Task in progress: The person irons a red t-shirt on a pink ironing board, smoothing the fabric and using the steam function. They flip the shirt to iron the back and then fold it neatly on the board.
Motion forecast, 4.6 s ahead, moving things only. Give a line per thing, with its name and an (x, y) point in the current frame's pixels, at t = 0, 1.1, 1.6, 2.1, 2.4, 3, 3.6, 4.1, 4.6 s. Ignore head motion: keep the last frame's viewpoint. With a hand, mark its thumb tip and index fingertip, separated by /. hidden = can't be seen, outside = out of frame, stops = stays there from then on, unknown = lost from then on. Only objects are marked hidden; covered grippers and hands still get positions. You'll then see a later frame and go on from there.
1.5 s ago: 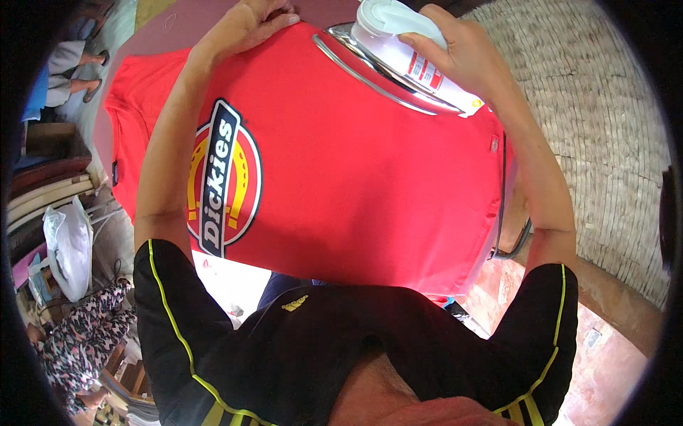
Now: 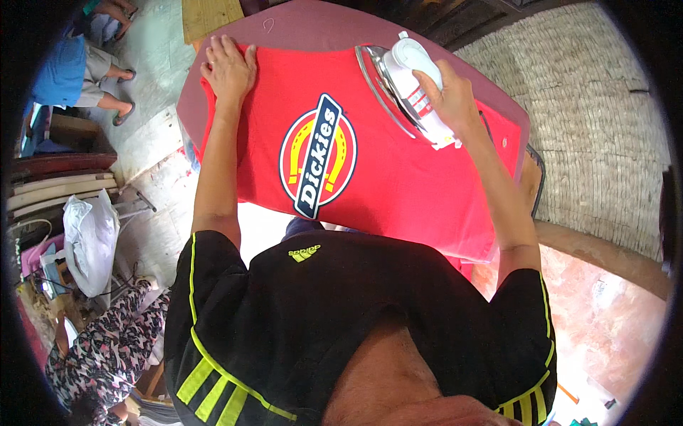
white steam iron: (411, 91) (266, 53) (246, 58) (236, 58) (260, 53) (483, 93) (305, 66) (342, 48) (546, 184)
left hand: (257, 46)/(225, 37) (210, 70)/(202, 76) (210, 78)/(204, 82) (213, 78)/(209, 83) (212, 74)/(208, 79) (236, 46)/(218, 53) (231, 46)/(223, 52) (233, 45)/(220, 45) (442, 184)/(458, 145)
right hand: (415, 74)/(428, 71) (240, 33)/(260, 22) (219, 42)/(240, 28) (212, 41)/(234, 26) (244, 39)/(256, 25) (485, 69)/(487, 62) (307, 59)/(311, 41) (329, 31)/(341, 21) (573, 145)/(573, 146)

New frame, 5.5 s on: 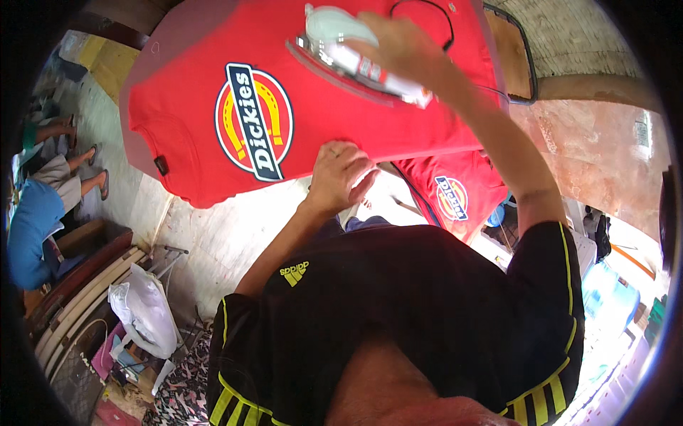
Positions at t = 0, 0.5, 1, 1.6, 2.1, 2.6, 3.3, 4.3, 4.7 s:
white steam iron: (354, 61) (371, 97) (303, 27) (355, 29) (365, 27) (369, 56) outside (462, 43) (543, 142)
left hand: (373, 172)/(371, 167) (360, 158)/(357, 154) (342, 137)/(339, 134) (281, 18)/outside (274, 20)/outside (419, 13)/(406, 8) outside (344, 10)/outside (389, 33)/(389, 2)
right hand: (347, 54)/(359, 33) (357, 77)/(370, 56) (277, 12)/outside (358, 12)/(374, 18) (354, 9)/(374, 6) (362, 37)/(379, 34) outside (454, 20)/(459, 15) (542, 120)/(539, 124)

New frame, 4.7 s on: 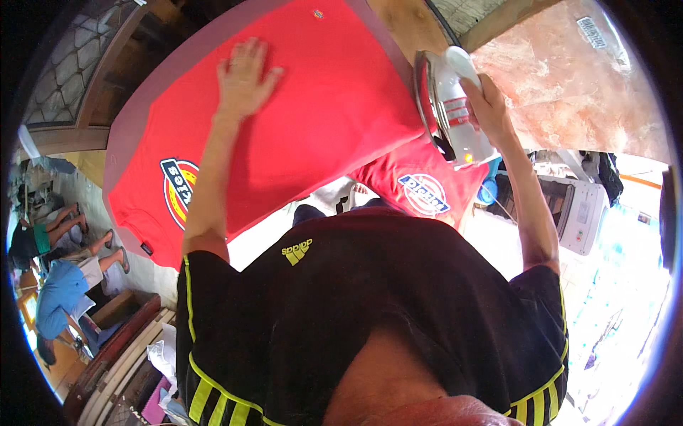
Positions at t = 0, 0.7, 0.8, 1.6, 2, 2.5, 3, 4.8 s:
white steam iron: (454, 109) (337, 8) outside (427, 18) (416, 28) stops
red sleeveless Dickies t-shirt: (272, 133) (272, 133) (272, 133) (272, 133) (272, 133) (262, 137) (257, 151) (191, 17)
left hand: (275, 71)/(262, 43) (348, 124)/(319, 91) (349, 124)/(319, 91) (351, 206)/(352, 193) (305, 203)/(294, 196) (319, 212)/(317, 207) (324, 219)/(325, 206) unknown
right hand: (461, 79)/(462, 84) outside outside outside (413, 3)/outside (462, 13)/(452, 3) (243, 47)/(236, 32) unknown

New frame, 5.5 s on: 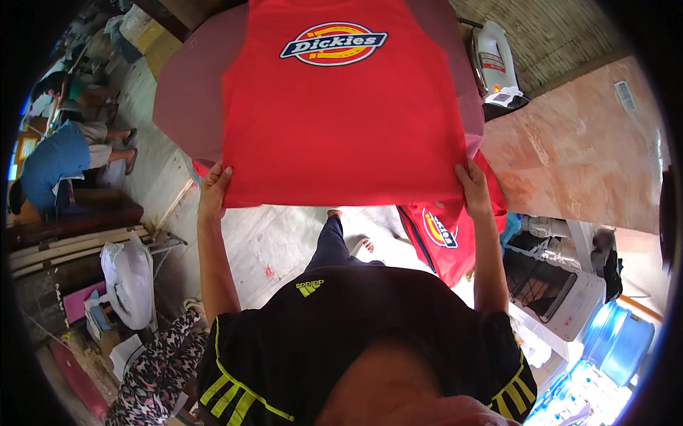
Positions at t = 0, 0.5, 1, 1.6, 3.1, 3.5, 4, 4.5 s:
white steam iron: (494, 66) (494, 66) (494, 66) (494, 66) (494, 66) (494, 76) (450, 119) (429, 99)
red sleeveless Dickies t-shirt: (339, 112) (336, 100) (338, 100) (337, 103) (338, 95) stops
left hand: (229, 167)/(235, 155) (227, 113)/(220, 111) (227, 96)/(221, 97) (231, 131)/(226, 142) (445, 109)/(453, 82) (445, 174)/(458, 146) (396, 123)/(392, 87) (362, 113)/(357, 79)
right hand: (456, 165)/(451, 154) (466, 109)/(473, 96) (454, 68)/(457, 64) (406, 90)/(402, 74) (494, 56)/(501, 50) (496, 47)/(497, 51) (461, 102)/(472, 100) (438, 80)/(452, 79)

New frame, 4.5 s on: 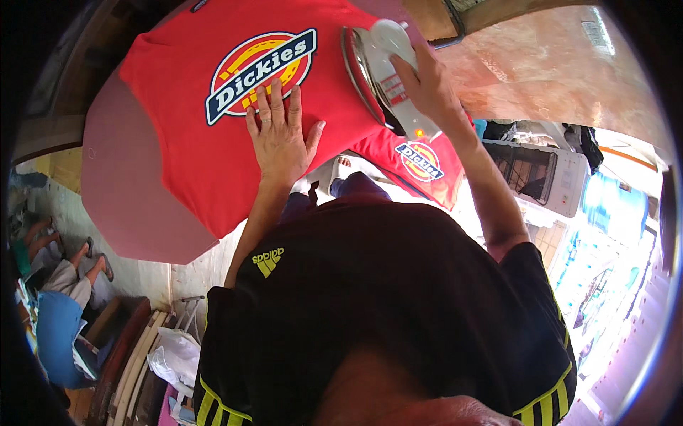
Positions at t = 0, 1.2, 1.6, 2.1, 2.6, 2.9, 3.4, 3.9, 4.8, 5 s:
white steam iron: (390, 80) (351, 129) (267, 182) (230, 208) (219, 203) (192, 196) (181, 191) (148, 141) (156, 102) (169, 127)
red sleeveless Dickies t-shirt: (280, 112) (280, 112) (280, 112) (280, 112) (280, 112) (280, 112) (280, 112) (279, 115) (255, 127) (266, 136)
left hand: (321, 120)/(297, 86) (186, 171)/(159, 189) (167, 177)/(164, 185) (168, 201)/(168, 201) (138, 179)/(138, 175) (131, 98)/(125, 94) (146, 45)/(138, 52) (151, 47)/(144, 51) (136, 47)/(134, 55) (145, 46)/(136, 54)
right hand: (393, 57)/(405, 47) (343, 125)/(350, 101) (244, 186)/(253, 158) (225, 209)/(228, 178) (222, 205)/(227, 180) (193, 201)/(194, 182) (176, 192)/(198, 178) (148, 126)/(166, 125) (162, 72)/(146, 62) (164, 109)/(167, 93)

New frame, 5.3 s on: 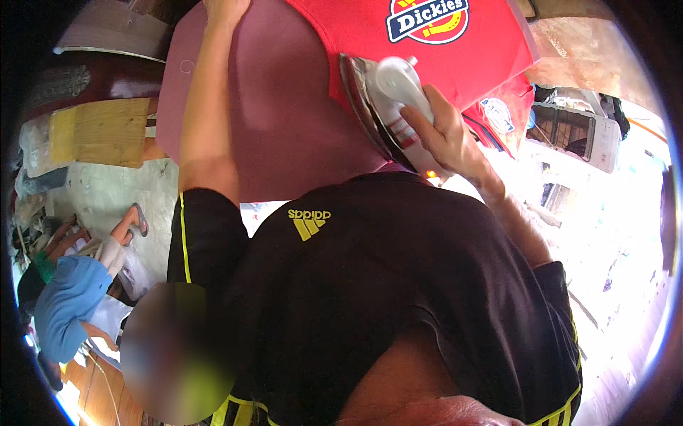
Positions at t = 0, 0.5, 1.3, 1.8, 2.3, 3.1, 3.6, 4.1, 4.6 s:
white steam iron: (393, 115) (407, 137) (373, 98) (322, 31) (293, 0) (426, 108) (504, 87) (519, 22) outside
red sleeveless Dickies t-shirt: (438, 59) (438, 59) (438, 59) (437, 57) (417, 62) (435, 60) stops
left hand: outside (337, 89)/(323, 87) (295, 48)/(286, 53) outside outside outside (381, 63)/(362, 30) outside outside
right hand: (404, 111)/(411, 102) (423, 152)/(430, 134) (384, 101)/(393, 90) (320, 23)/(323, 14) outside (433, 112)/(440, 92) (513, 75)/(519, 76) (524, 17)/(528, 8) outside

